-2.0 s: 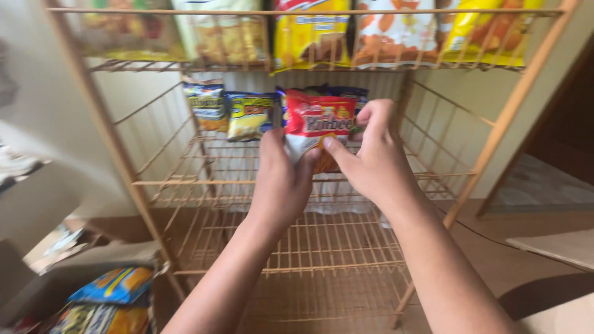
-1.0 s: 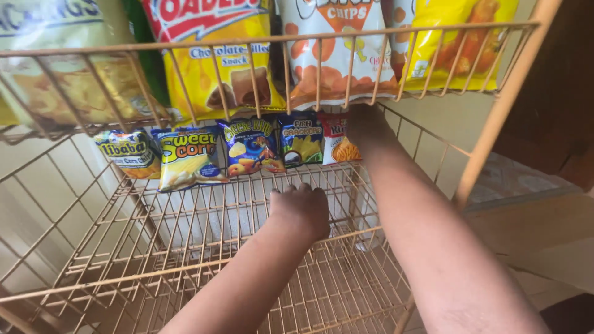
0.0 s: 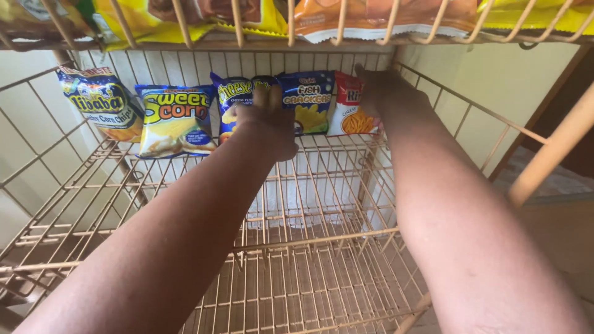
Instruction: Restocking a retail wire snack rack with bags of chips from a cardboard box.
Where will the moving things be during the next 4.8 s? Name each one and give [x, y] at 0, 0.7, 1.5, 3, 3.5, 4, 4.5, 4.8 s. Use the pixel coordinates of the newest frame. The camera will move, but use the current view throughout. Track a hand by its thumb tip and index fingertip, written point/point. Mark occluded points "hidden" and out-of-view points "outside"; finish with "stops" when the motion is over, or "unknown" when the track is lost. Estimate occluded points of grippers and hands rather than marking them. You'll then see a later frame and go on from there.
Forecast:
red and white Rinbee snack bag: [353, 106] [351, 103] [350, 122] [344, 101] [337, 113] hidden hidden hidden
left hand: [288, 149]/[284, 120] [286, 158]/[289, 108] [218, 145]/[199, 121] [135, 117]/[131, 73] [97, 121]/[122, 113] outside outside outside
right hand: [373, 109]/[356, 62] [346, 129]/[343, 82] [314, 121]/[313, 99] [324, 124]/[326, 116] [300, 114]/[301, 98] outside outside outside

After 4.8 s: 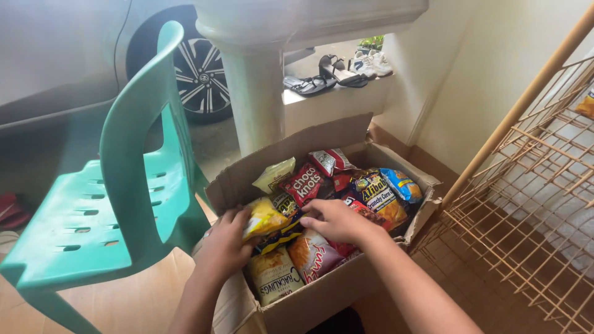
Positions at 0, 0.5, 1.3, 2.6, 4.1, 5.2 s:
yellow and white Funky snack bag: [263, 219] [299, 205] [345, 181] outside outside outside
left hand: [257, 243]/[247, 207] [292, 239]/[273, 196] [327, 164]/[329, 168] outside outside outside
right hand: [304, 223]/[305, 210] [306, 187]/[304, 186] [357, 160]/[367, 157] outside outside outside

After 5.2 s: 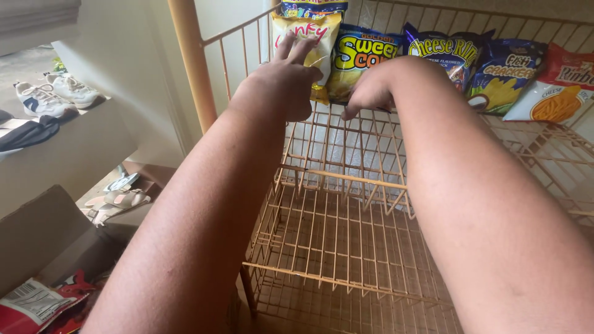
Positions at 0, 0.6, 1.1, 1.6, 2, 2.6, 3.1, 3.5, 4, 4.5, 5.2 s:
yellow and white Funky snack bag: [304, 54] [304, 56] [294, 60] stops
red Moby chocolate snack bag: hidden hidden hidden outside outside outside outside [57, 307] [223, 161] [379, 79] [370, 83]
left hand: [293, 105]/[320, 75] [299, 97]/[318, 67] [317, 77]/[335, 71] [6, 279]/[27, 255] outside outside outside [123, 307]/[88, 274] [241, 187]/[198, 120] [339, 95]/[331, 64] [339, 122]/[351, 102]
right hand: [346, 122]/[360, 106] [356, 111]/[371, 96] [335, 80]/[351, 58] [186, 146]/[203, 141] [105, 308]/[133, 285] outside/[137, 297] [48, 316]/[70, 271] [86, 268]/[123, 223] [254, 176]/[266, 88] [379, 84]/[378, 64] [367, 84]/[386, 100]

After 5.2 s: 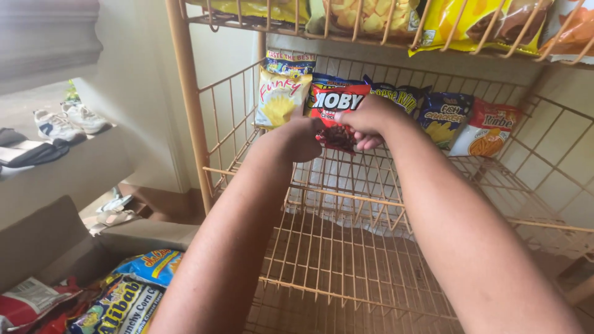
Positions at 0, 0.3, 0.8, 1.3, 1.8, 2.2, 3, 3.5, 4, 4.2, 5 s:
red Moby chocolate snack bag: [338, 115] [342, 109] [341, 110] [340, 111] [339, 111] [343, 110] [340, 117] [292, 134] [51, 265] [24, 275] [28, 304]
left hand: [313, 148]/[324, 132] [315, 150]/[332, 131] [312, 152]/[329, 127] [319, 171]/[336, 139] [324, 177]/[338, 151] [312, 155]/[337, 144] [330, 147]/[308, 115] [275, 171]/[253, 134] [101, 296]/[65, 275] [84, 303]/[51, 285] [43, 283]/[62, 269]
right hand: [337, 117]/[355, 131] [340, 134]/[353, 139] [345, 140]/[353, 144] [343, 152]/[344, 132] [338, 149]/[355, 119] [341, 147]/[330, 114] [340, 125]/[338, 105] [293, 152]/[282, 118] [133, 302]/[91, 247] [113, 291]/[68, 266] outside/[97, 276]

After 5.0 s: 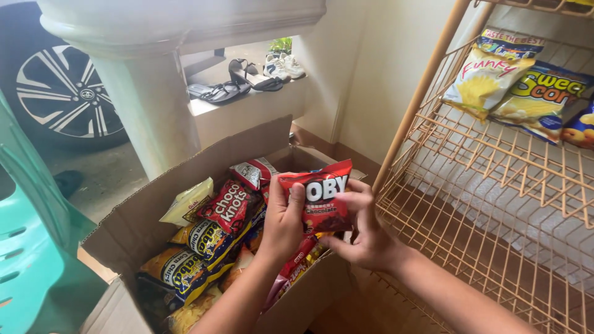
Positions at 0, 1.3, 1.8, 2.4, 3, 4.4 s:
red Moby chocolate snack bag: [316, 199] [340, 187] [337, 184] [341, 191] [337, 194] [322, 183]
left hand: [299, 185]/[305, 180] [321, 204]/[314, 211] [320, 205]/[317, 222] [328, 224]/[318, 217] [332, 225]/[331, 206] [317, 217]/[310, 194]
right hand: [324, 241]/[339, 198] [363, 164]/[352, 166] [362, 160]/[349, 161] [365, 161]/[347, 172] [357, 165]/[341, 176] [333, 220]/[324, 171]

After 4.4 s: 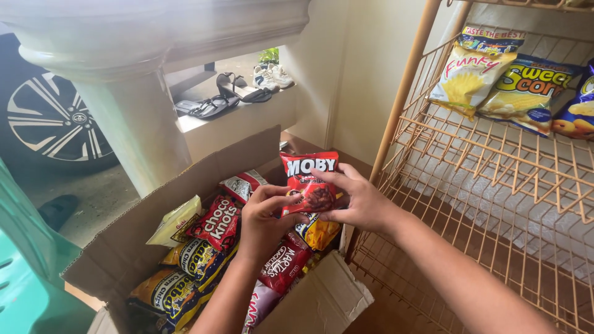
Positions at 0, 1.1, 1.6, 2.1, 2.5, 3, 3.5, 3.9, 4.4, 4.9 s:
red Moby chocolate snack bag: [309, 184] [581, 104] [560, 105] [565, 109] [569, 108] [573, 107] [584, 102] [583, 100] [581, 102] [590, 98]
left hand: [307, 218]/[298, 196] [490, 153]/[491, 130] [505, 108]/[513, 98] [516, 152]/[528, 147] [523, 150]/[534, 143] [520, 140]/[556, 120] [520, 150]/[562, 121] [513, 146]/[552, 122] [518, 144]/[553, 117] [526, 137]/[557, 115]
right hand: [322, 220]/[310, 172] [570, 180]/outside [550, 151]/[575, 96] [553, 163]/[567, 101] [579, 135]/[569, 106] [582, 133]/[574, 100] [570, 142]/[569, 104] [572, 155]/[561, 99] [559, 157]/[567, 101] [559, 151]/[579, 93]

